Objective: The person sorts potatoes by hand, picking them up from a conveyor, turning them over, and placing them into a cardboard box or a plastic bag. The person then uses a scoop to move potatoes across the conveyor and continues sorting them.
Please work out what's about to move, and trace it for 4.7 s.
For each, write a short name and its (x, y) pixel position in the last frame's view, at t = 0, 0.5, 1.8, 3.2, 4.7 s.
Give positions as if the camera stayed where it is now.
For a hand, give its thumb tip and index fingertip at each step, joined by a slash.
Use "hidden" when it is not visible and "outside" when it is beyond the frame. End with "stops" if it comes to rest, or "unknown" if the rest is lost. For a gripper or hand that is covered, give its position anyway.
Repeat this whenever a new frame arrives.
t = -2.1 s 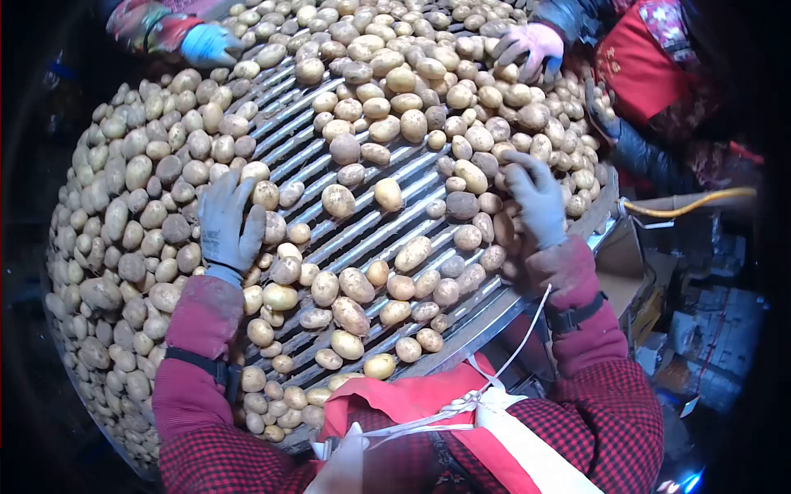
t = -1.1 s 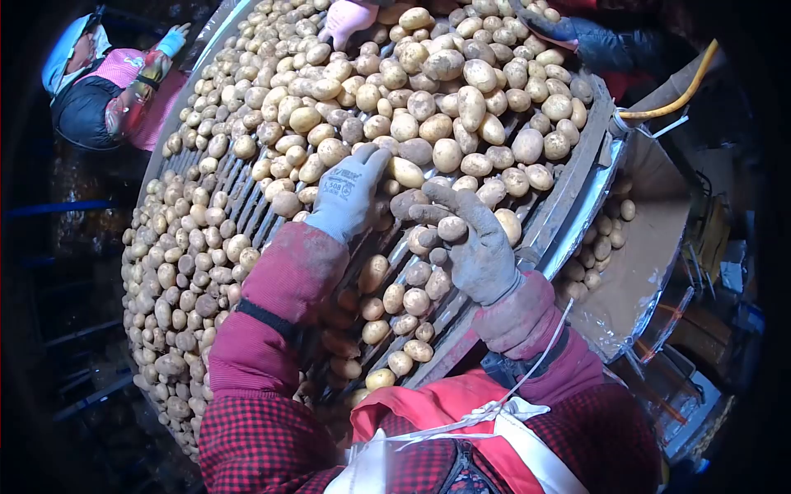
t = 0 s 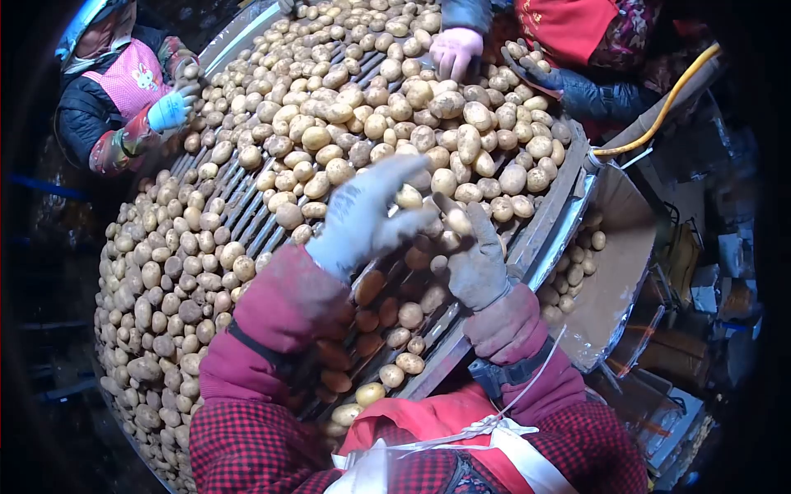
left hand: (426, 207)/(423, 159) (411, 194)/(409, 179) (318, 184)/(275, 147) (311, 190)/(304, 167) (341, 203)/(345, 174)
right hand: (474, 212)/(441, 195) (483, 202)/(434, 204) (455, 243)/(462, 204) (455, 234)/(460, 194) (488, 213)/(451, 207)

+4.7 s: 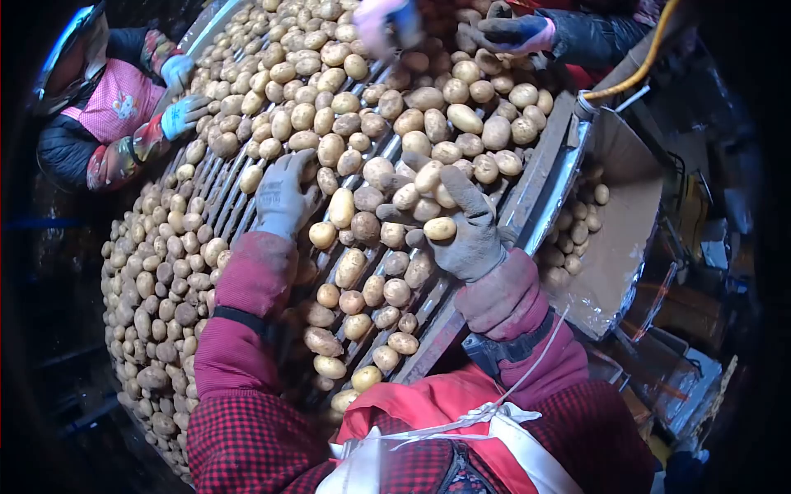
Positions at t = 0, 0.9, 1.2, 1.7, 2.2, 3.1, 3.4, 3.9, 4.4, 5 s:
handful of small potatoes: (428, 200) (673, 284) (687, 190) hidden hidden hidden hidden hidden hidden hidden
left hand: (312, 183)/(312, 151) (307, 181)/(302, 151) (307, 180)/(302, 151) (307, 176)/(295, 144) (528, 370)/(584, 330) (342, 369)/(342, 333) (369, 324)/(361, 278) (365, 153)/(347, 104) (240, 267)/(209, 236) (132, 363)/(111, 361)
right hand: (459, 172)/(417, 170) (688, 273)/(680, 269) (703, 223)/(694, 223) (660, 356)/(657, 344) (678, 364)/(679, 346) (397, 352)/(381, 311) (394, 327)/(374, 284) (412, 164)/(401, 119) (435, 288)/(423, 259) (446, 252)/(438, 227)

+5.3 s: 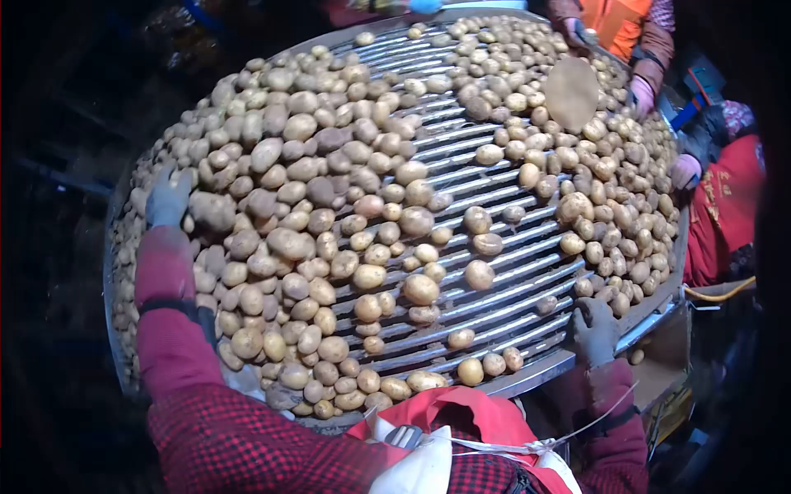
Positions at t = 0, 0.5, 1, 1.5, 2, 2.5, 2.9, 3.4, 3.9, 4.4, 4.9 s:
very large oblong brown potato: (289, 243) (313, 249) (338, 255) (362, 260) (377, 279) stops

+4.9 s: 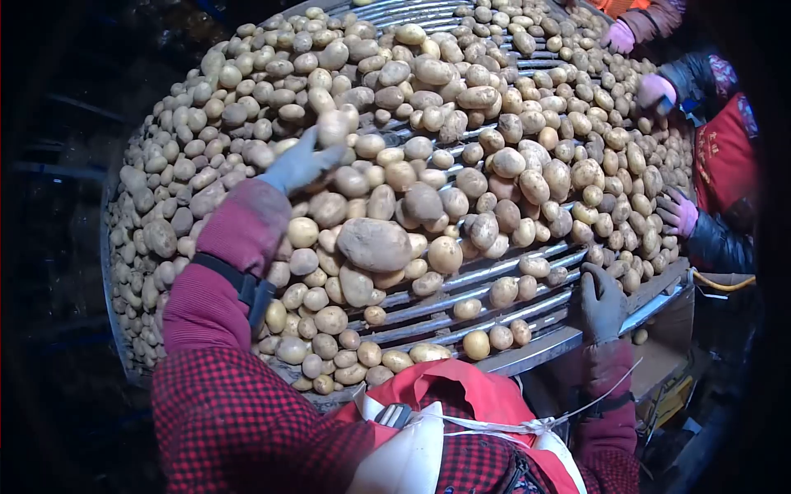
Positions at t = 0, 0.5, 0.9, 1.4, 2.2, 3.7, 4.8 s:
very large oblong brown potato: (373, 245) (373, 245) (373, 245) (373, 245) (373, 245) (451, 272) (458, 267)
pale oval potato: hidden hidden (470, 265) (470, 265) (470, 265) (530, 314) (514, 309)
left hand: (344, 146)/(330, 131) (516, 262)/(498, 195) (269, 344)/(241, 285) (322, 272)/(310, 215) (403, 237)/(405, 175) (443, 296)/(472, 247) (503, 148)/(506, 121)
right hand: (588, 276)/(589, 266) (587, 277)/(589, 267) (586, 278)/(587, 267) (587, 278)/(589, 267) (589, 276)/(590, 265) (534, 331)/(555, 291) (576, 311)/(561, 272)

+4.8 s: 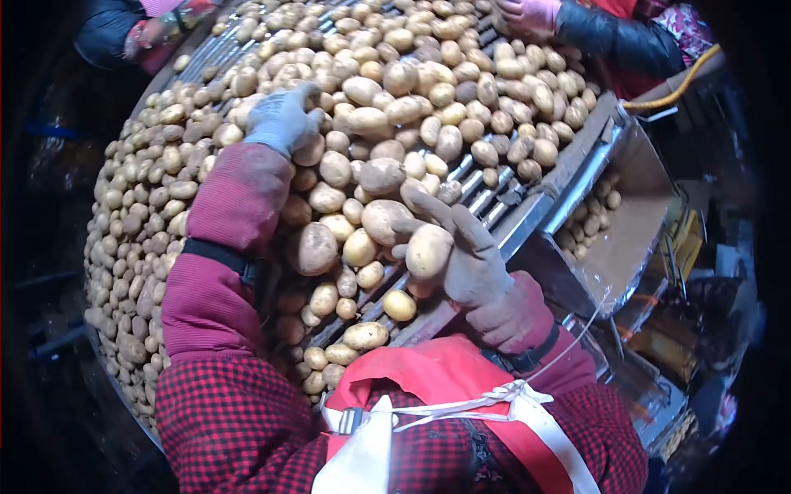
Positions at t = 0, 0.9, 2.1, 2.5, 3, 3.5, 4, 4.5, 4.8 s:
very large oblong brown potato: (315, 248) (315, 248) (315, 248) (315, 248) (300, 233) (411, 250) (463, 259) (466, 255) (483, 224)
pale oval potato: (428, 251) (425, 280) hidden hidden hidden hidden hidden hidden hidden
left hand: (319, 115)/(314, 89) (508, 283)/(530, 221) (501, 295)/(519, 252) (458, 310)/(482, 264) (318, 255)/(299, 208) (423, 280)/(396, 201) (465, 285)/(438, 203) (427, 213)/(430, 184) (354, 196)/(370, 147)
right hand: (454, 225)/(422, 193) (510, 255)/(480, 251) (681, 291)/(673, 279) (646, 261)/(640, 235) (544, 233)/(529, 196) (449, 237)/(410, 203) (523, 244)/(451, 197) (510, 263)/(456, 194) (441, 257)/(479, 172)

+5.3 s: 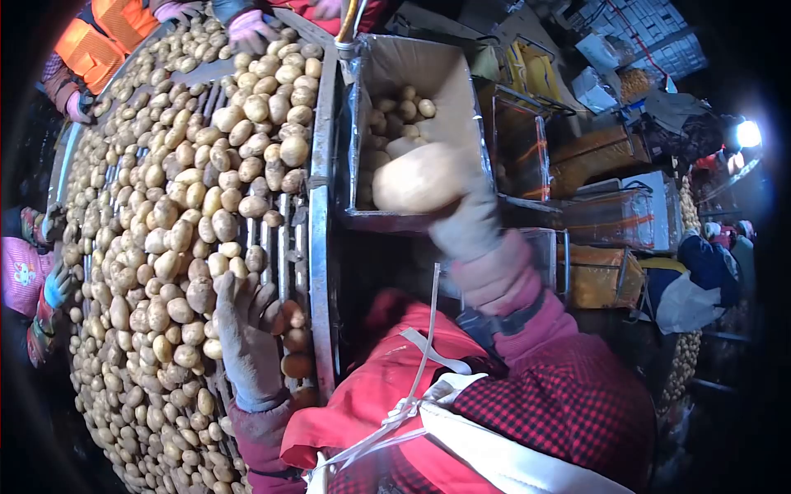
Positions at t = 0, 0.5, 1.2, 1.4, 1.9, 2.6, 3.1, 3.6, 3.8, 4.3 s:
large round tan potato: (230, 320) (230, 320) (230, 320) (230, 320) (264, 313) (297, 316) (298, 315) (307, 310) (307, 309) (298, 303)
round dirt-covered potato: (198, 298) (198, 298) (198, 298) (198, 298) (198, 298) (201, 304) (244, 307) (256, 292) (256, 287) (248, 277)
medium tan potato: hidden hidden hidden hidden hidden hidden hidden hidden (163, 207) (195, 284)
left hand: (223, 310)/(227, 273) (274, 336)/(270, 306) (188, 372)/(160, 361) (223, 360)/(191, 338) (254, 339)/(215, 302) (170, 292)/(203, 279) (189, 308)/(180, 271) (178, 211)/(150, 195) (175, 205)/(159, 198) (174, 279)/(177, 264)
right hand: (449, 164)/(427, 133) (532, 152)/(527, 140) (321, 233)/(307, 216) (295, 258)/(285, 242) (256, 294)/(239, 286) (261, 291)/(241, 287) (257, 284)/(240, 306) (261, 267)/(236, 282) (265, 258)/(237, 278) (266, 256)/(235, 270)

